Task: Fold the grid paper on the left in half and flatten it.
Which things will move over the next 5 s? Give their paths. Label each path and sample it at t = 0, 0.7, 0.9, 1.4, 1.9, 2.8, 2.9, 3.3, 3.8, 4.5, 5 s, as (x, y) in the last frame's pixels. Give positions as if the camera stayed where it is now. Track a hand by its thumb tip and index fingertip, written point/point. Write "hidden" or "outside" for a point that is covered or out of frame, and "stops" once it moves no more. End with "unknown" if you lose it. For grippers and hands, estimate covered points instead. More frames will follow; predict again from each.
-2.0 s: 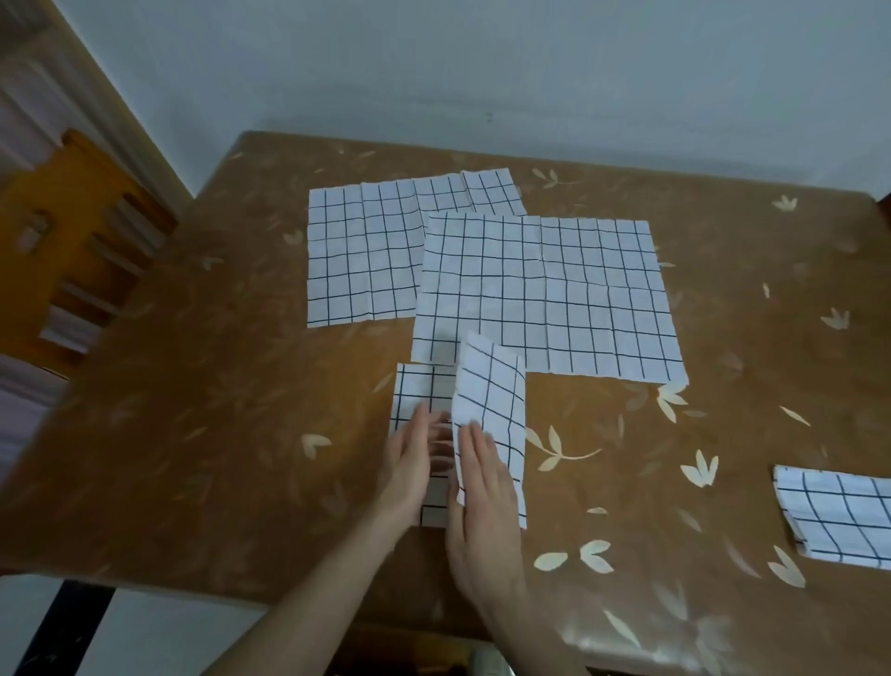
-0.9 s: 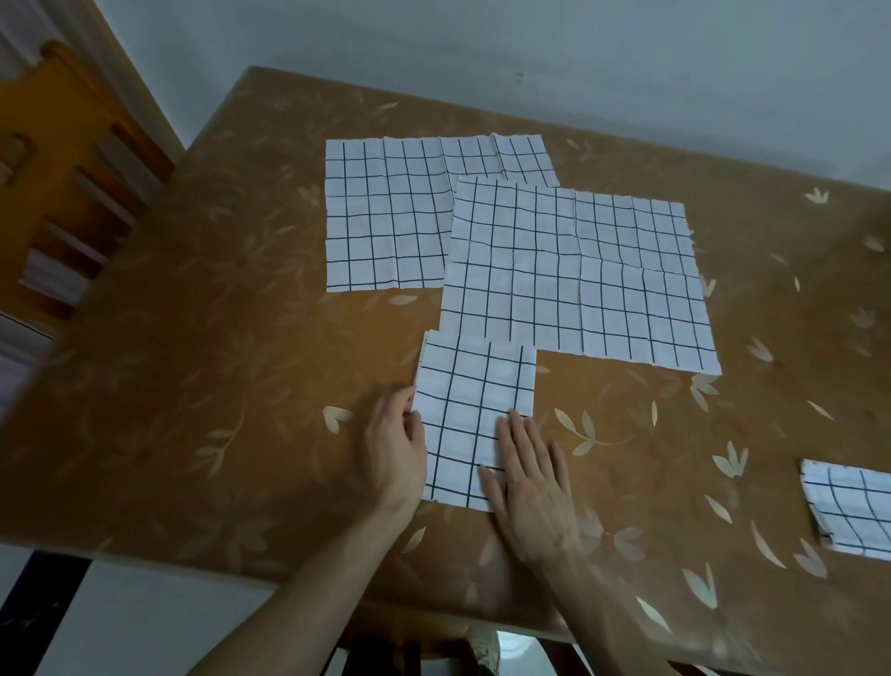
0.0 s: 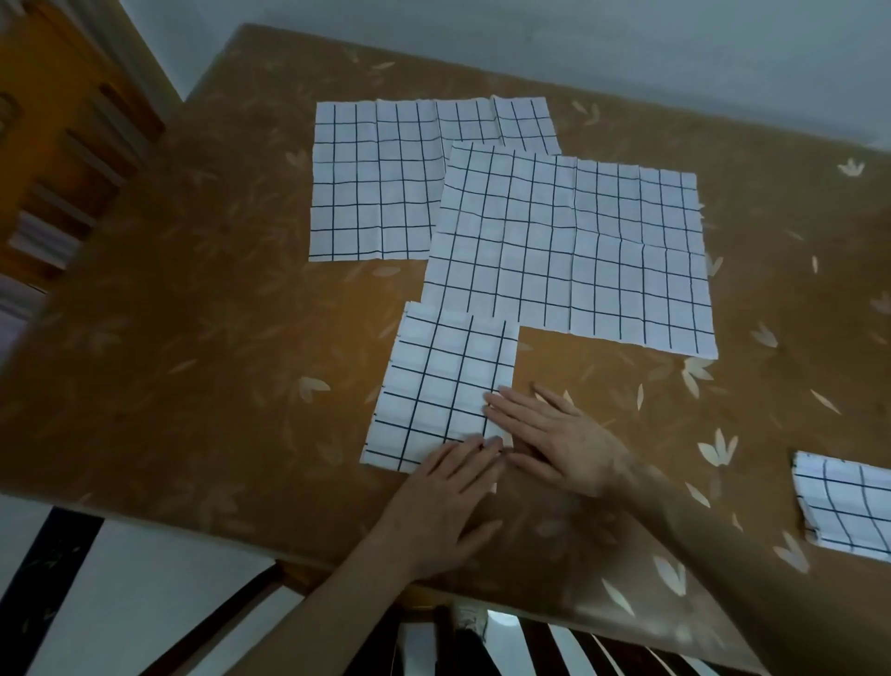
white grid paper: (441, 393) (441, 393) (441, 393) (441, 393) (441, 395) (469, 389) (469, 394) (484, 398) (467, 413) (453, 304) (436, 402)
left hand: (500, 516)/(503, 451) (508, 539)/(501, 452) (508, 537)/(499, 452) (505, 534)/(501, 460) (396, 394)/(375, 362) (405, 346)/(419, 355) (413, 353)/(424, 357) (440, 365)/(466, 384) (417, 413)/(416, 372) (386, 327)/(396, 311) (383, 419)/(374, 396)
right hand: (511, 447)/(492, 401) (524, 375)/(514, 329) (521, 375)/(514, 328) (498, 411)/(505, 368) (488, 383)/(503, 382) (496, 365)/(484, 366) (501, 367)/(486, 370) (518, 377)/(491, 373) (537, 397)/(526, 399) (524, 363)/(515, 344) (499, 427)/(509, 407)

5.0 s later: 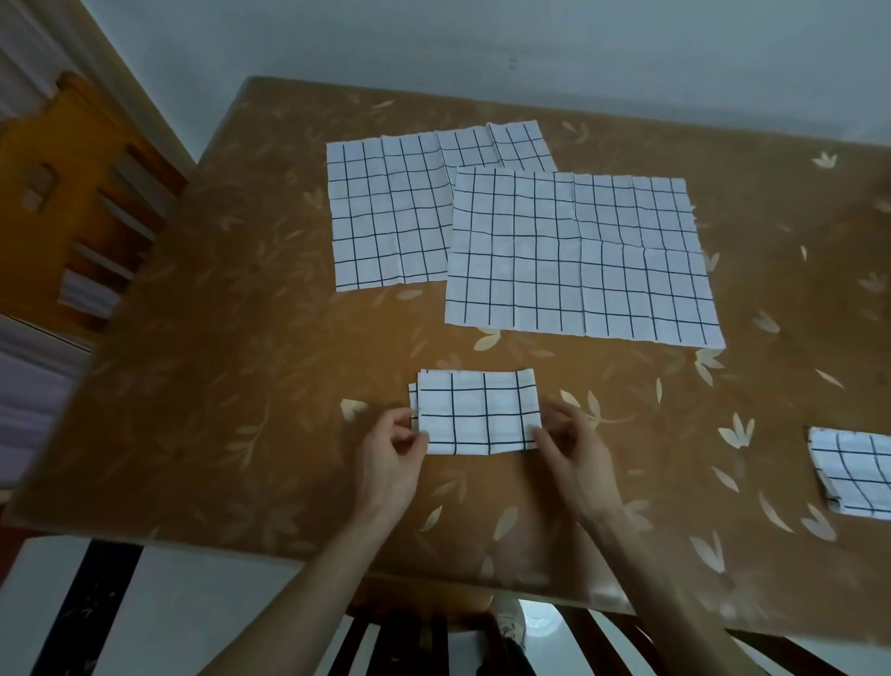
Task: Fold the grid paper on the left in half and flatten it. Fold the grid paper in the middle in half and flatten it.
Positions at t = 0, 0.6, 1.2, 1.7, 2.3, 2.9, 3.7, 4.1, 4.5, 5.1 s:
white grid paper: (476, 411) (459, 421) stops
white grid paper: (579, 254) (579, 254) (579, 254) (579, 254) (579, 254) (579, 254) (579, 254) (579, 254) (580, 273) (607, 329)
left hand: (427, 432)/(415, 412) (414, 451)/(407, 451) (456, 438)/(449, 402) (454, 435)/(439, 391) (461, 438)/(441, 390) (452, 443)/(444, 389) (469, 412)/(461, 395) (565, 355)/(552, 327) (587, 356)/(558, 319) (559, 357)/(542, 332)
right hand: (535, 430)/(542, 410) (517, 407)/(519, 410) (478, 437)/(471, 399) (480, 435)/(491, 384) (471, 445)/(479, 390) (488, 429)/(501, 379) (515, 412)/(525, 367) (630, 336)/(645, 303) (612, 364)/(618, 344) (627, 368)/(628, 339)

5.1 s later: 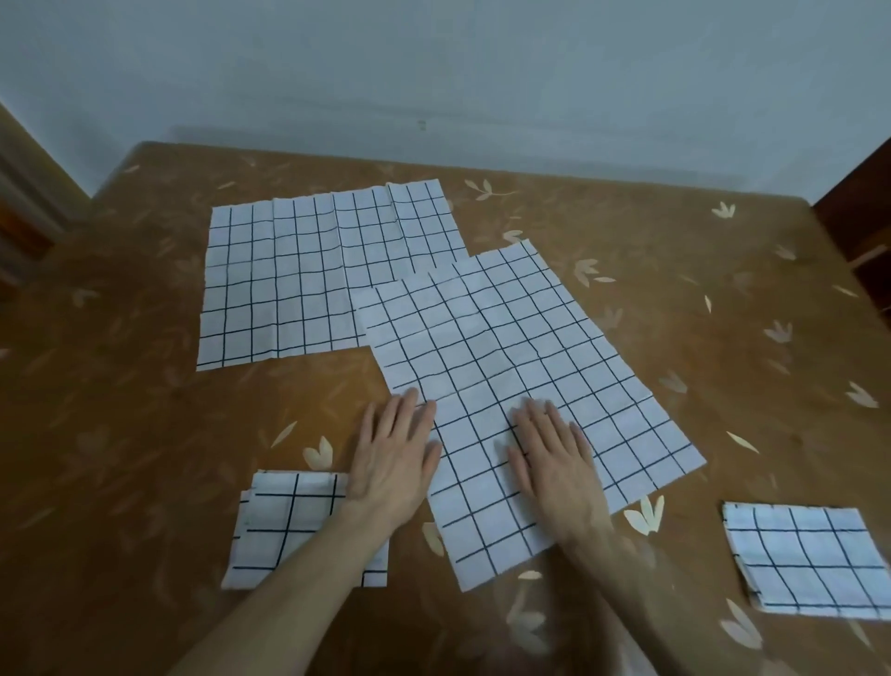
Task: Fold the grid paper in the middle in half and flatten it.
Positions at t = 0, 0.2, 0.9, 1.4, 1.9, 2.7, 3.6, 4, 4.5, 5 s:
white grid paper: (508, 394) (511, 397) (509, 397) (512, 392) (522, 392) (579, 345) (557, 430) stops
left hand: (438, 438)/(428, 405) (430, 423)/(419, 390) (434, 395)/(437, 380) (436, 378)/(438, 377) (436, 348)/(438, 345) (431, 379)/(446, 360) (516, 503)/(514, 466) (538, 505)/(521, 455) (542, 542)/(519, 502) (543, 571)/(531, 505)
right hand: (512, 448)/(519, 411) (499, 466)/(510, 434) (564, 388)/(562, 376) (590, 365)/(581, 357) (611, 368)/(617, 365) (712, 394)/(698, 376) (617, 499)/(611, 451) (599, 505)/(604, 452) (558, 539)/(550, 483) (578, 550)/(578, 488)

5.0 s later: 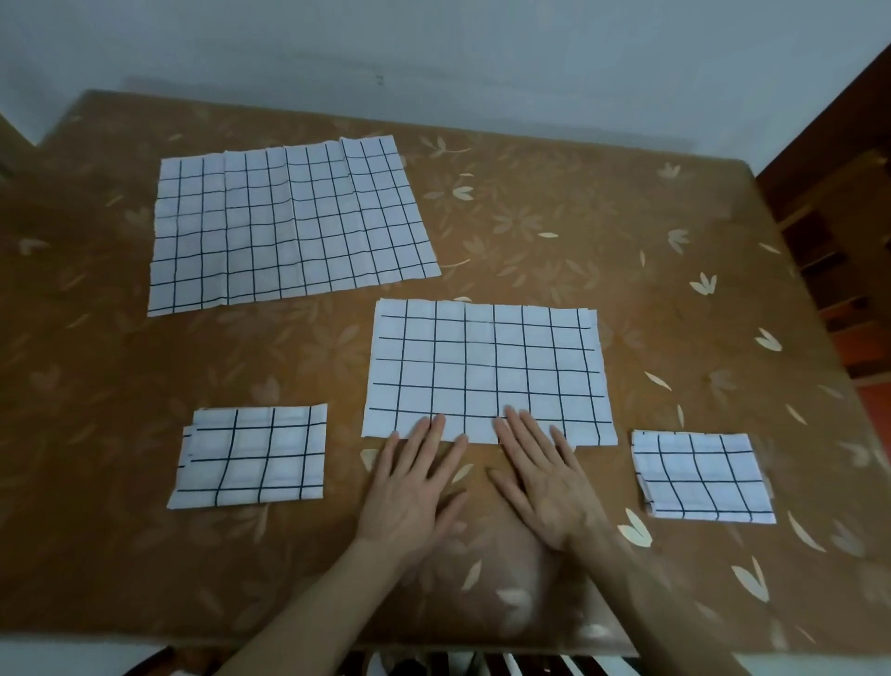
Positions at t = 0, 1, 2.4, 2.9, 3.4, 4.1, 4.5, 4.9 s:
white grid paper: (487, 369) (485, 371) (431, 360) stops
left hand: (466, 486)/(459, 432) (508, 462)/(490, 414) (393, 443)/(387, 415) (376, 462)/(384, 425) (459, 448)/(459, 415) (481, 461)/(481, 410) (483, 453)/(477, 401) (405, 388)/(383, 352)
right hand: (497, 468)/(502, 418) (584, 423)/(609, 399) (406, 415)/(402, 375) (379, 430)/(411, 371) (474, 386)/(468, 353) (482, 342)/(478, 304) (489, 335)/(485, 302) (481, 378)/(483, 357)

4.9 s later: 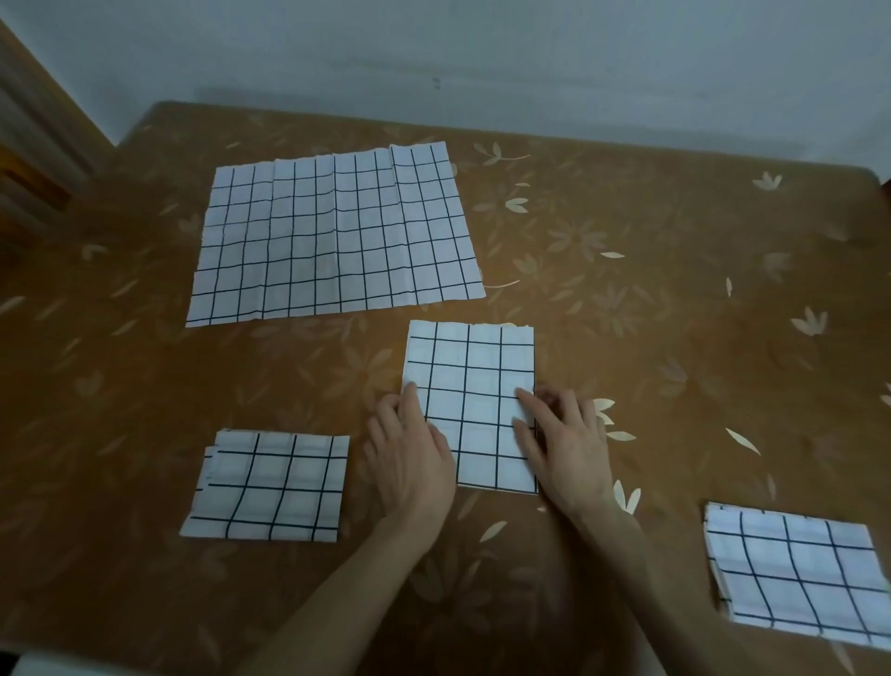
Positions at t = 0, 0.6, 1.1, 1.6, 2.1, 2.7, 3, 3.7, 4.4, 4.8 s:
white grid paper: (469, 401) (485, 409) (486, 409) (482, 416) (499, 411) (521, 393) (518, 463) (511, 476) stops
left hand: (435, 426)/(413, 383) (466, 432)/(459, 378) (465, 434)/(417, 387) (456, 436)/(411, 410) (443, 395)/(422, 381) (459, 400)/(461, 386) (445, 514)/(459, 495) (506, 537)/(494, 480) (516, 510)/(510, 452) (507, 484)/(507, 433)
right hand: (522, 420)/(526, 395) (536, 429)/(540, 386) (549, 411)/(570, 375) (539, 395)/(554, 400) (566, 377)/(568, 374) (608, 407)/(607, 400) (598, 517)/(599, 513) (509, 574)/(511, 506) (562, 517)/(573, 457) (569, 496)/(584, 441)

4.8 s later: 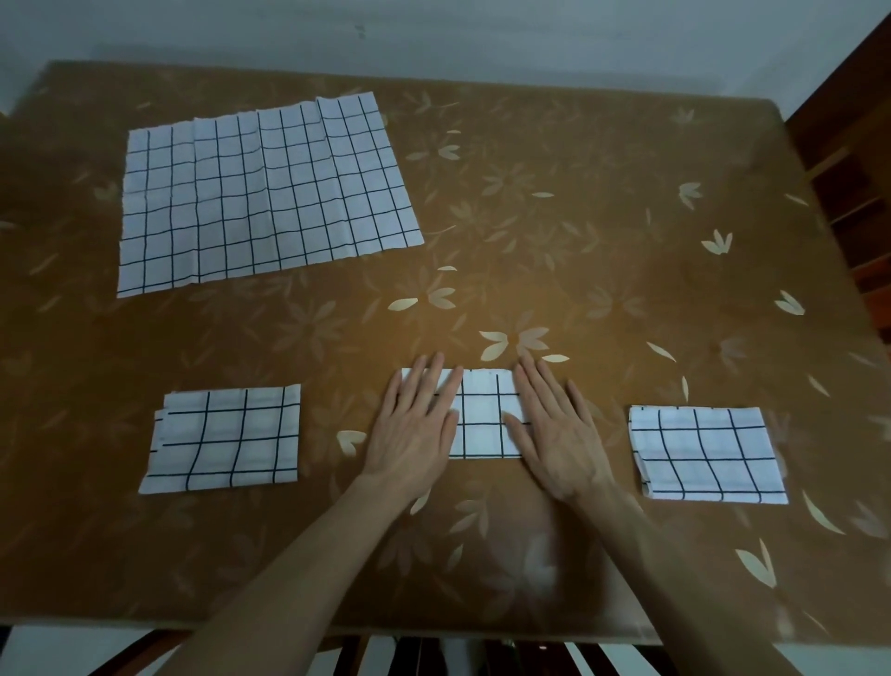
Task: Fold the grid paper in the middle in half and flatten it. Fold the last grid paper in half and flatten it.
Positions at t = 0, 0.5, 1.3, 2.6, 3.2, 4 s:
left hand: (455, 411)/(452, 366) (466, 424)/(451, 370) (150, 623)/(131, 465) unknown
right hand: (510, 413)/(521, 364) (510, 425)/(522, 374) (382, 556)/(430, 417) unknown

